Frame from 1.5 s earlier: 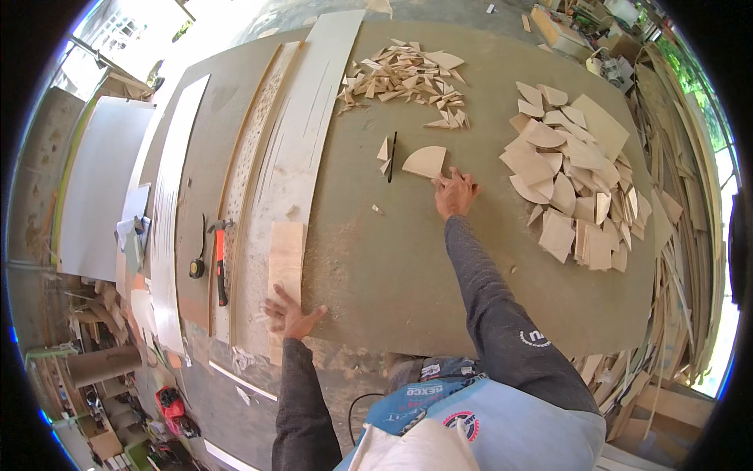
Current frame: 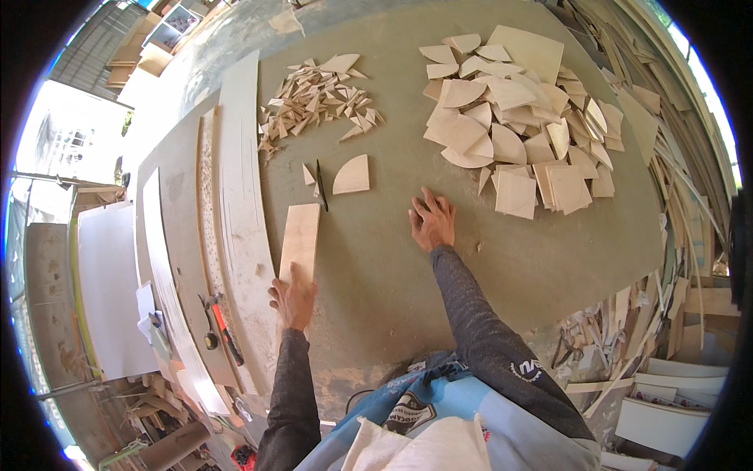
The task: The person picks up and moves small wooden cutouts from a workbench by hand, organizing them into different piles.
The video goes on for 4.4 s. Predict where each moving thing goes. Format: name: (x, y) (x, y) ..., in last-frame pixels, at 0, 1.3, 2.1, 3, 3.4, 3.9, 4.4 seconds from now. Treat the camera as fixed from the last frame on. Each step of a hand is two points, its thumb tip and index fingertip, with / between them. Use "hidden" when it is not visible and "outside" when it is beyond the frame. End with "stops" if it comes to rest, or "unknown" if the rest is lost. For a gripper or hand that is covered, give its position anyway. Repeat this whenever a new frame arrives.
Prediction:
rectangular wooden plank: (298, 259) (278, 194) (252, 297) (273, 319) stops
small triangular wood offcuts: (309, 178) (314, 142) hidden hidden hidden hidden hidden
left hand: (315, 288)/(292, 267) (294, 195)/(283, 181) (267, 308)/(251, 298) (298, 330)/(273, 325) (301, 330)/(276, 327) stops
right hand: (412, 213)/(415, 202) (414, 213)/(416, 200) (443, 178)/(390, 199) outside (329, 160)/(314, 164) (378, 195)/(374, 166) (375, 195)/(368, 165)

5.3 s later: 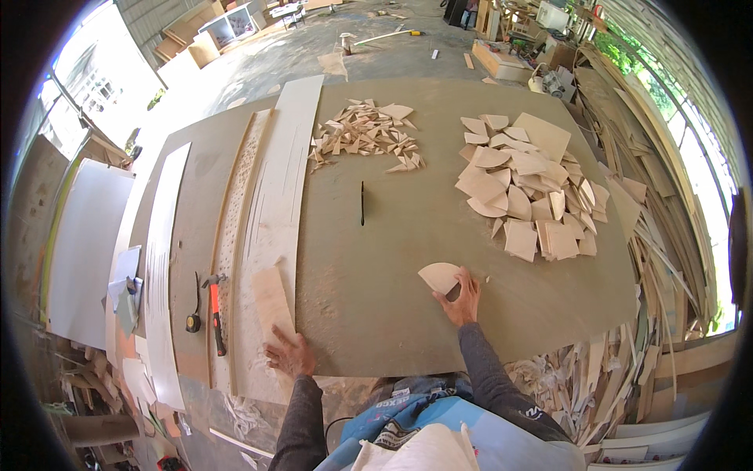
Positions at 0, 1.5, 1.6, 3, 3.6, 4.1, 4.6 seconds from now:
quarter-circle wooden cutout: (440, 277) (441, 278) (441, 279) (429, 274) (428, 278) (512, 174) (512, 174)
right hand: (434, 295)/(459, 271) (437, 296)/(462, 269) (436, 296)/(460, 270) (427, 297)/(447, 272) (431, 295)/(446, 268) (494, 228)/(515, 203) (512, 259)/(521, 224)

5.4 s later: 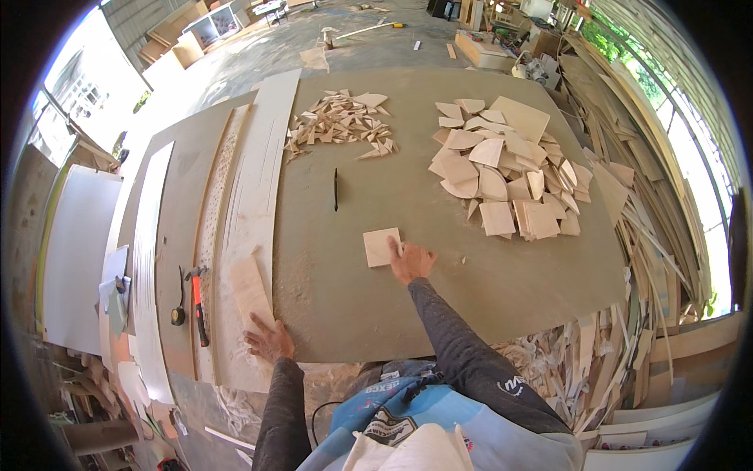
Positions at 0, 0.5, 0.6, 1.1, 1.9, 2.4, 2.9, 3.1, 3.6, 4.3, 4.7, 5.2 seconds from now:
square wooden cutout: (382, 247) (384, 248) (385, 248) (374, 234) (356, 225) stops
right hand: (387, 246)/(404, 249) (402, 266)/(391, 240) (401, 266)/(391, 241) (380, 255)/(386, 229) (365, 245)/(367, 218) (365, 240)/(362, 213) stops

